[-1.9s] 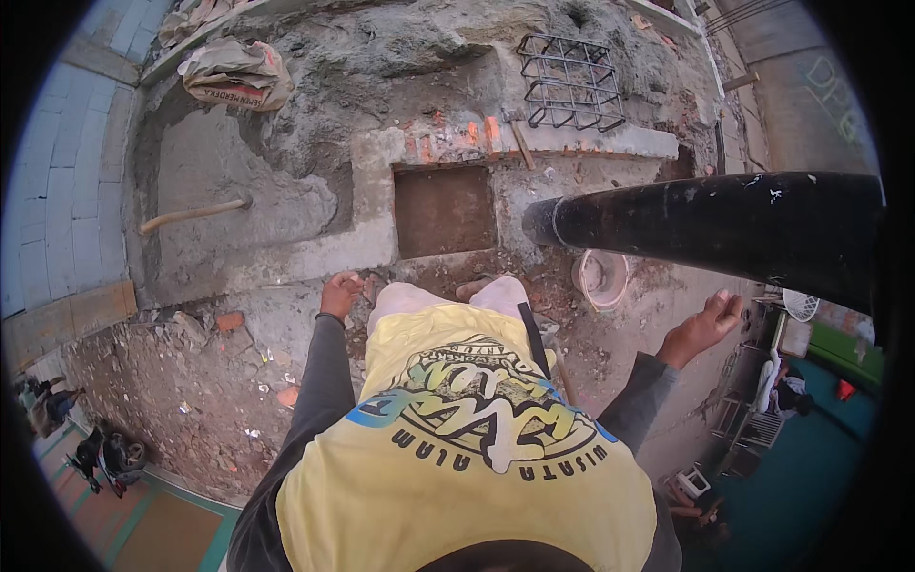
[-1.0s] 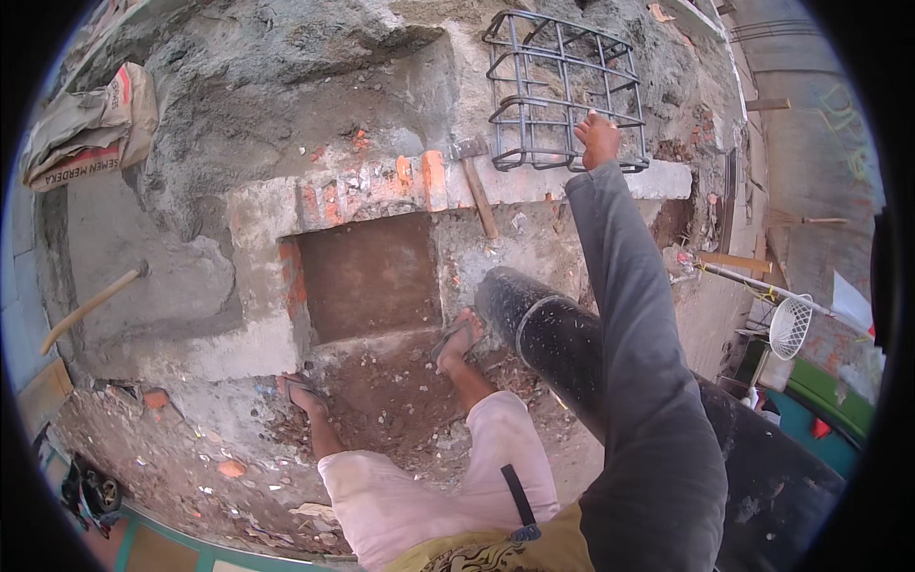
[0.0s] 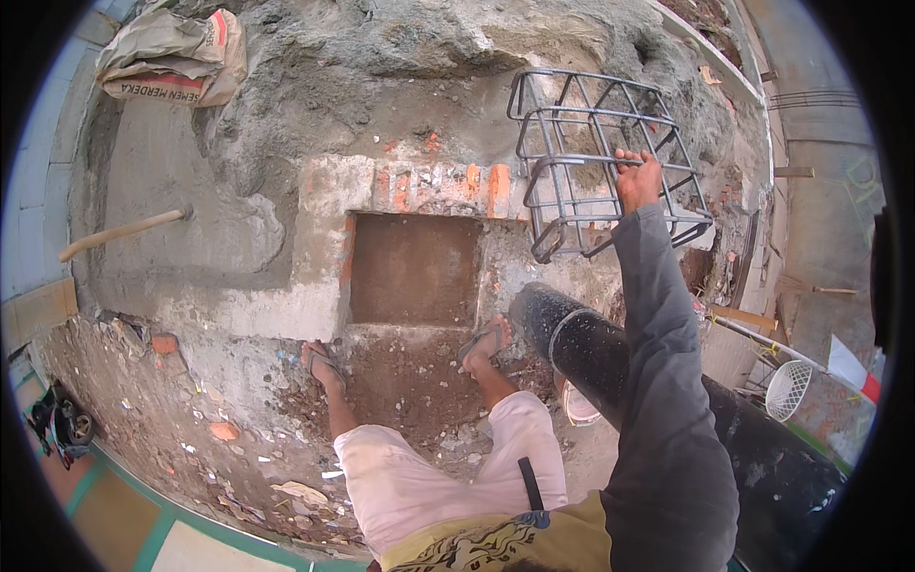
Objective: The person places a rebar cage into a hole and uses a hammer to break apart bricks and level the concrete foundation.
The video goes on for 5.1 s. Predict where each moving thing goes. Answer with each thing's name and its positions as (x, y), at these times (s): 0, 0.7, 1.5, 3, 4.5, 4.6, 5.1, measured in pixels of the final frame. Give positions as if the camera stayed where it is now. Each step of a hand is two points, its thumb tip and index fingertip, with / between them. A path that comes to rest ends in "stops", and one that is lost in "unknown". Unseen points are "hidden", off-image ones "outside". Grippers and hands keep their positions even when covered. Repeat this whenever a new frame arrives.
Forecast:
steel rebar cage: (606, 162) (362, 368) (429, 302) (419, 272) (413, 282) (413, 282) (422, 286)
left hand: (316, 366)/(321, 366) (232, 361)/(232, 350) (373, 323)/(370, 322) (361, 341)/(371, 350) (356, 348)/(357, 346) (357, 338)/(357, 336) (377, 306)/(379, 310)
right hand: (643, 153)/(637, 155) (416, 359)/(410, 372) (459, 303)/(456, 315) (448, 264)/(464, 256) (511, 374)/(521, 368) (500, 363)/(509, 359) (450, 282)/(453, 278)

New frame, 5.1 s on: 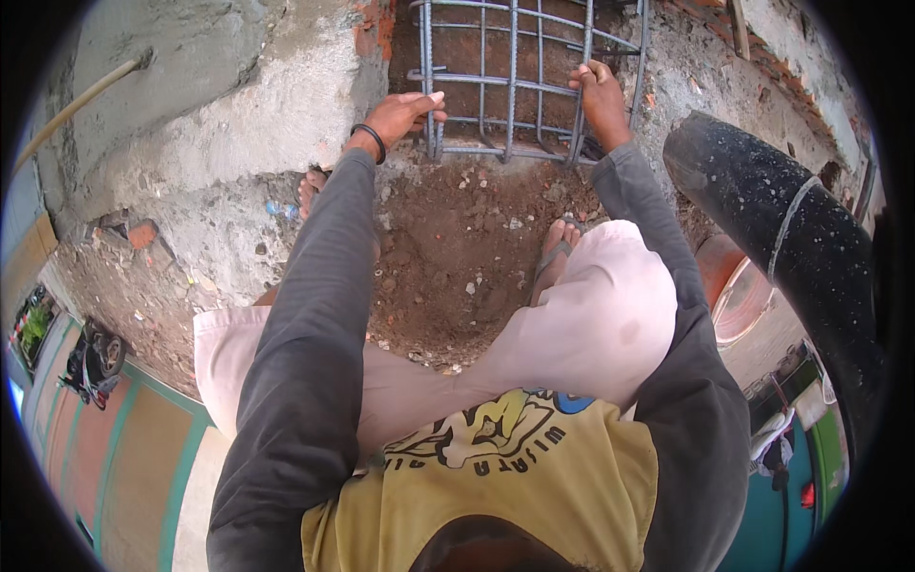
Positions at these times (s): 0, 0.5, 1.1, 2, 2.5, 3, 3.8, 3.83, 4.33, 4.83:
steel rebar cage: (526, 64) (517, 45) (508, 32) (509, 46) (526, 68) (531, 84) (515, 39) (516, 40) (508, 45) (507, 49)
left hand: (437, 94)/(440, 107) (435, 101)/(435, 122) (393, 93)/(389, 117) (391, 94)/(412, 117) (404, 92)/(403, 113) (399, 85)/(397, 104) (416, 94)/(412, 114) (419, 93)/(413, 114) (398, 94)/(410, 112) (431, 94)/(432, 102)
right hand: (578, 65)/(578, 65) (576, 28)/(560, 35) (568, 20)/(560, 33) (560, 16)/(552, 27) (566, 18)/(560, 30) (576, 34)/(562, 39) (567, 30)/(559, 44) (569, 31)/(560, 45) (570, 39)/(556, 48) (575, 38)/(560, 45)

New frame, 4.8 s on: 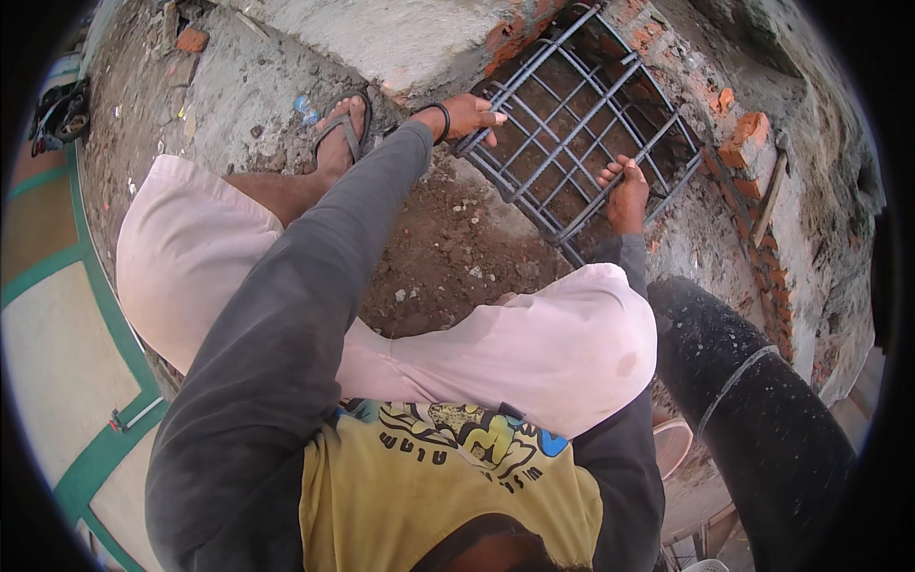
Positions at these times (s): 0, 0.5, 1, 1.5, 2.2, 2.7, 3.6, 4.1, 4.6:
steel rebar cage: (579, 132) (589, 127) (582, 122) (585, 114) (588, 120) (621, 126) (688, 7) outside outside
left hand: (503, 115)/(495, 126) (507, 118)/(491, 138) (482, 47)/(473, 53) (495, 95)/(476, 79) (516, 108)/(499, 132) (523, 104)/(495, 124) outside unknown
right hand: (632, 161)/(617, 159) (625, 162)/(615, 163) (615, 157)/(605, 156) (614, 157)/(604, 154) (641, 150)/(624, 162) (677, 163)/(663, 179) (786, 36)/(782, 63) unknown

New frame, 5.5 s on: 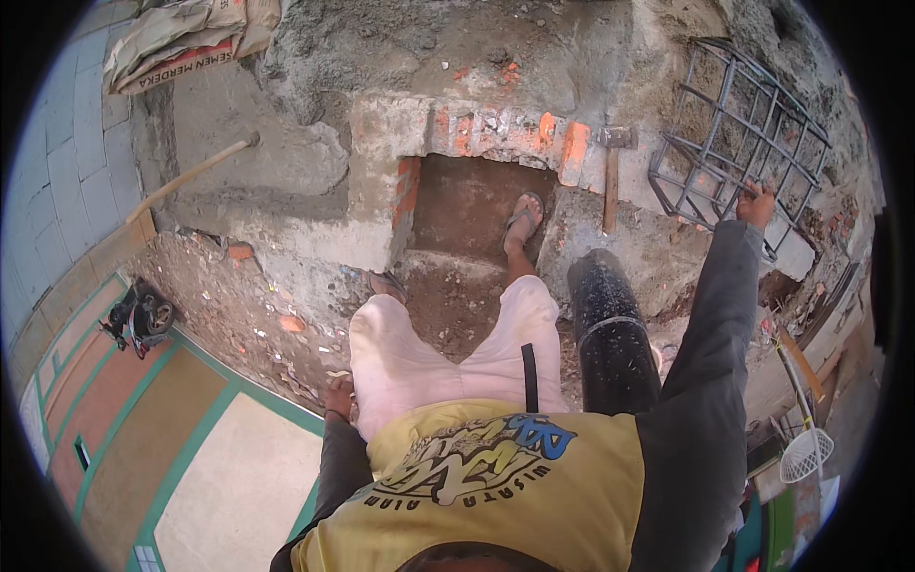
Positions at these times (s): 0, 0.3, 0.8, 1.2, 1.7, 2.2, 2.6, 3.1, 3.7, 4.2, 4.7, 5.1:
steel rebar cage: (742, 147) (726, 138) stops
hammer with wooden handle: (612, 176) (612, 176) (617, 163) (631, 163) (598, 146) (459, 205) (463, 157) (464, 151) (464, 172) (468, 187) (459, 182) (455, 206)
left hand: (350, 376)/(356, 375) (362, 375)/(360, 378) (383, 345)/(390, 349) (363, 264)/(354, 270) (366, 245)/(351, 250) (362, 241)/(348, 245) (362, 242)/(347, 245) (362, 243)/(346, 248) stops
right hand: (767, 185)/(760, 184) (667, 189)/(668, 182) (604, 193)/(624, 187) (614, 188)/(632, 184) (581, 161)/(584, 163) (444, 218)/(455, 219) (450, 174)/(461, 173) (458, 167)/(472, 161) (444, 186)/(451, 185) (445, 194)/(449, 185) (452, 189)/(456, 185) (438, 212)/(440, 201)

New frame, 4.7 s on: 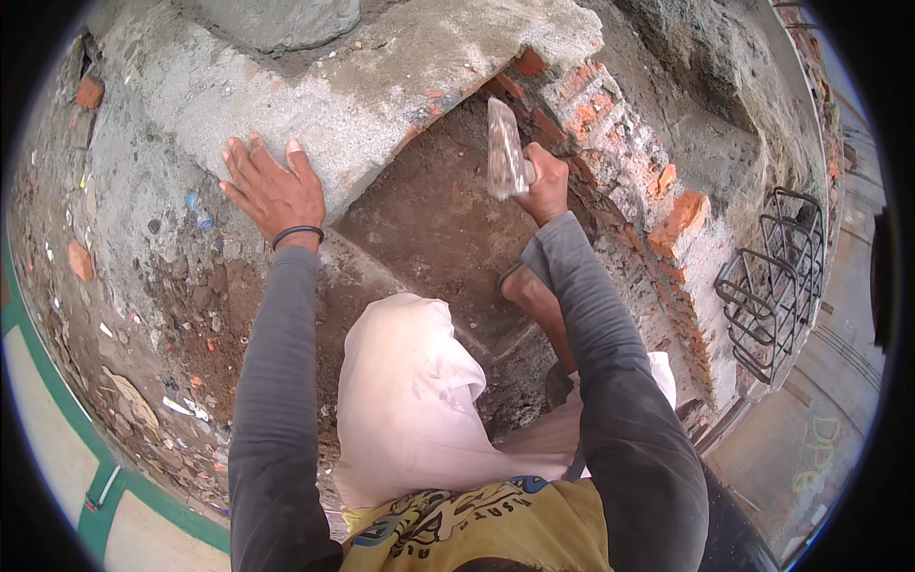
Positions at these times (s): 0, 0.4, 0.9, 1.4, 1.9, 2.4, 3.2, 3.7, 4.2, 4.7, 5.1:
hammer with wooden handle: (520, 166) (509, 193) (524, 179) (523, 135) (537, 133) (528, 135) (514, 205) (521, 163) (544, 137) (537, 129) (537, 189)
right hand: (515, 166)/(526, 165) (490, 181)/(494, 169) (506, 171)/(517, 166) (509, 157)/(514, 151) (517, 154)/(524, 155) (513, 159)/(521, 156) (495, 174)/(500, 166) (513, 174)/(521, 167) (524, 160)/(530, 157) (521, 151)/(530, 149) (508, 162)/(514, 160)

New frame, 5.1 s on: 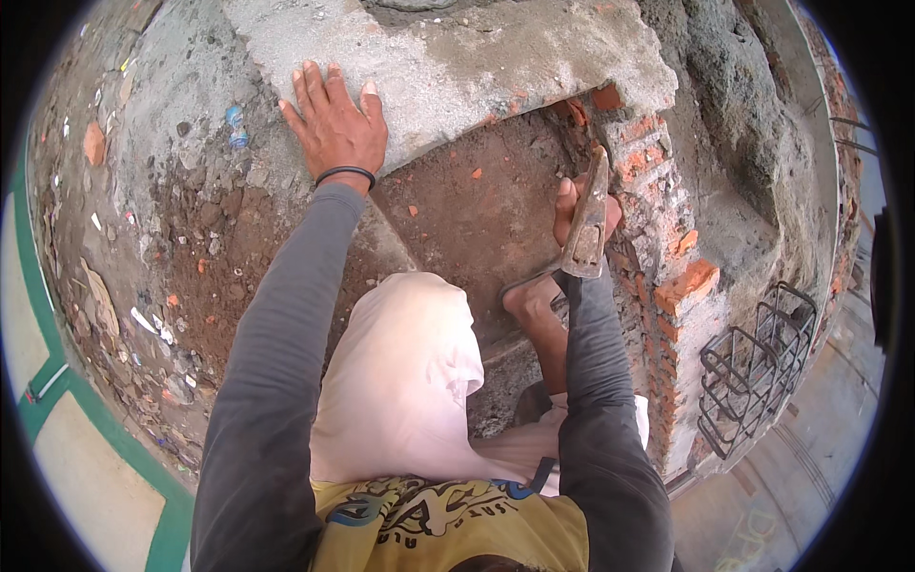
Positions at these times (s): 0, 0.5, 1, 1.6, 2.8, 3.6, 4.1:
hammer with wooden handle: (588, 214) (610, 218) (592, 214) (583, 159) (558, 161) (583, 161) (573, 184)
right hand: (571, 180)/(575, 181) (581, 177)/(580, 185) (567, 172)/(569, 172) (568, 172)/(572, 171) (549, 170)/(554, 175) (567, 172)/(574, 171) (560, 170)/(557, 181)

